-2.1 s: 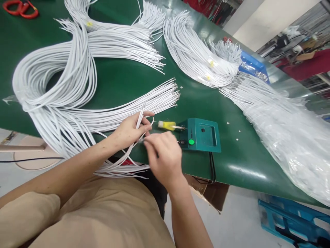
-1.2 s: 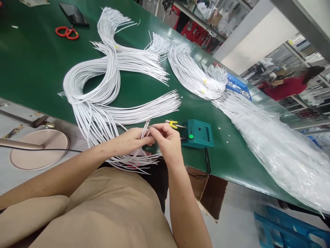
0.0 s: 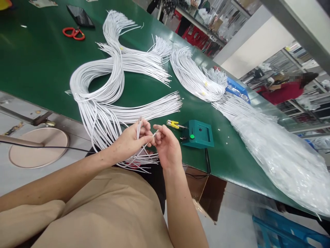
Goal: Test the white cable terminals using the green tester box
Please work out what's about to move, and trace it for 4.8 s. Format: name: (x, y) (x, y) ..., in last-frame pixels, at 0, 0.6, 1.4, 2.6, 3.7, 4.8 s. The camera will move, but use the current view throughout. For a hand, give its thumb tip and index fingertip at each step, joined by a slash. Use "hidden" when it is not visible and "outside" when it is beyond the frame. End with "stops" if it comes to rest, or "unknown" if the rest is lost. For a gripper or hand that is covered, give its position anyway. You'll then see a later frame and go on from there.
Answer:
bunch of white cables: (107, 138) (108, 138) (108, 131) (123, 127) (113, 132) (116, 140)
white cable: (148, 142) (148, 141) (149, 137) (159, 134) (149, 153) hidden
left hand: (154, 139)/(149, 131) (153, 137)/(157, 123) (155, 132)/(159, 124) (169, 125)/(167, 119) (161, 133)/(161, 130) (164, 141)/(159, 130)
right hand: (162, 125)/(155, 129) (161, 130)/(155, 130) (170, 127)/(162, 127) (183, 124)/(179, 126) (143, 160)/(143, 164) (167, 136)/(163, 139)

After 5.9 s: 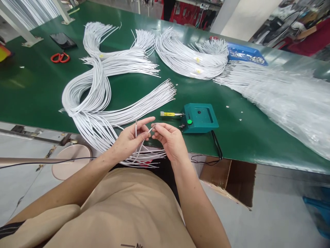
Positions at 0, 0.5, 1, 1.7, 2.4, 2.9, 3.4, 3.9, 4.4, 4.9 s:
bunch of white cables: (101, 140) (100, 140) (100, 136) (100, 136) (98, 132) (100, 137) stops
white cable: (145, 138) (146, 136) (152, 130) (156, 126) (153, 140) hidden hidden hidden hidden hidden
white cable: (136, 132) (138, 132) (144, 120) (150, 115) (138, 120) (145, 134) (145, 133) (147, 132) (146, 132) (144, 137)
left hand: (150, 133)/(154, 119) (151, 131)/(156, 123) (158, 121)/(158, 115) (162, 118)/(161, 111) (152, 115)/(154, 118) (154, 136)/(154, 133) (152, 136)/(147, 125) (151, 136)/(146, 123) (150, 134)/(147, 127) (150, 134)/(149, 135)
right hand: (156, 125)/(153, 126) (158, 123)/(155, 124) (166, 117)/(165, 115) (177, 113)/(174, 114) (142, 150)/(140, 152) (147, 124)/(148, 127) (155, 117)/(153, 125) (165, 113)/(158, 120) (153, 124)/(151, 125) (152, 123)/(149, 124)

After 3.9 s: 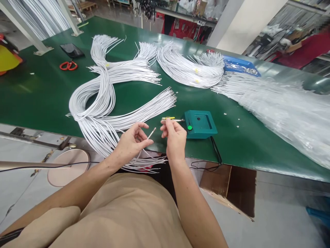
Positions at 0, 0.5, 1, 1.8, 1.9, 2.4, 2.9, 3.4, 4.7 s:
white cable: (149, 137) (148, 137) (147, 142) (146, 138) (146, 137) (146, 133) (149, 134) (144, 131) (157, 130)
left hand: (153, 141)/(148, 129) (153, 139)/(149, 132) (152, 139)/(151, 139) (151, 137)/(148, 137) (149, 136)/(147, 136) (148, 133)/(146, 134) (152, 134)/(154, 122) (148, 133)/(152, 120) (161, 125)/(162, 117)
right hand: (167, 119)/(160, 125) (156, 129)/(153, 130) (155, 128)/(152, 129) (152, 131)/(151, 132) (152, 132)/(151, 131) (156, 132)/(152, 124) (155, 127)/(152, 132) (156, 125)/(152, 122) (176, 120)/(173, 121)

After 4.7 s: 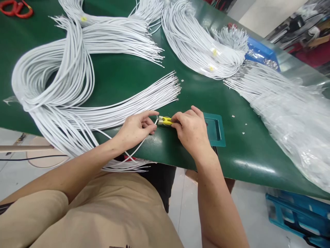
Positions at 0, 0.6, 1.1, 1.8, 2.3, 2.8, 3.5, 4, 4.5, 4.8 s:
bunch of white cables: (75, 145) (75, 145) (75, 145) (90, 152) outside (70, 59) (72, 65) stops
bunch of white cables: hidden hidden hidden hidden hidden hidden (129, 110) (133, 109) (125, 96) (117, 81)
white cable: (150, 133) (143, 133) (135, 169) hidden hidden hidden hidden hidden hidden hidden
left hand: (156, 127)/(159, 116) (152, 129)/(154, 112) (103, 138)/(112, 119) (82, 160)/(108, 153) outside (88, 59)/(64, 33) (128, 120)/(132, 113) (134, 128)/(139, 119) unknown
right hand: (176, 122)/(173, 123) (147, 148)/(142, 145) (145, 161)/(144, 163) (99, 185)/(104, 170) (179, 155)/(171, 150) (180, 154)/(172, 151) (177, 152)/(171, 149) (176, 150)/(172, 146) (175, 155)/(170, 149) (175, 158)/(169, 152)

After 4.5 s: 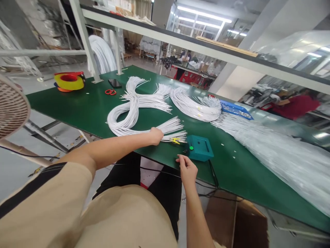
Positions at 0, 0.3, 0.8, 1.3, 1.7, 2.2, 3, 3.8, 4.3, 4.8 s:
bunch of white cables: (157, 123) (157, 117) (162, 156) (157, 144) (159, 139) (159, 140) (161, 138) stops
right hand: (181, 156)/(177, 157) (181, 158)/(177, 158) (179, 151)/(174, 152) (168, 139)/(168, 143) (173, 134)/(172, 135) (170, 135)/(169, 137) (173, 132)/(169, 137) (172, 137)/(173, 140) (173, 135)/(172, 136) (173, 138)/(171, 139)

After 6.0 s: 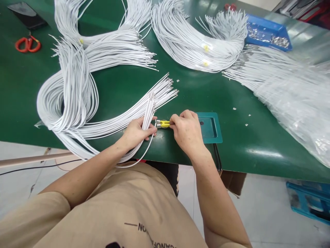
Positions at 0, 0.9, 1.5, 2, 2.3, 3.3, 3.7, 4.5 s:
bunch of white cables: (143, 130) (136, 136) (134, 137) (138, 135) (141, 130) (139, 130) (136, 135) (134, 139)
white cable: (152, 138) (146, 142) (145, 145) (148, 142) (150, 138) (147, 138) (139, 185) hidden
left hand: (158, 129)/(157, 120) (151, 135)/(152, 125) (151, 141)/(153, 126) (153, 137)/(155, 125) (156, 131)/(155, 120) (154, 131)/(153, 120) (149, 134)/(150, 130) (151, 138)/(145, 138)
right hand: (176, 123)/(171, 125) (139, 157)/(139, 160) (151, 135)/(151, 138) (158, 128)/(158, 133) (170, 123)/(170, 124) (145, 149)/(146, 150) (136, 169)/(141, 175) (152, 123)/(155, 126)

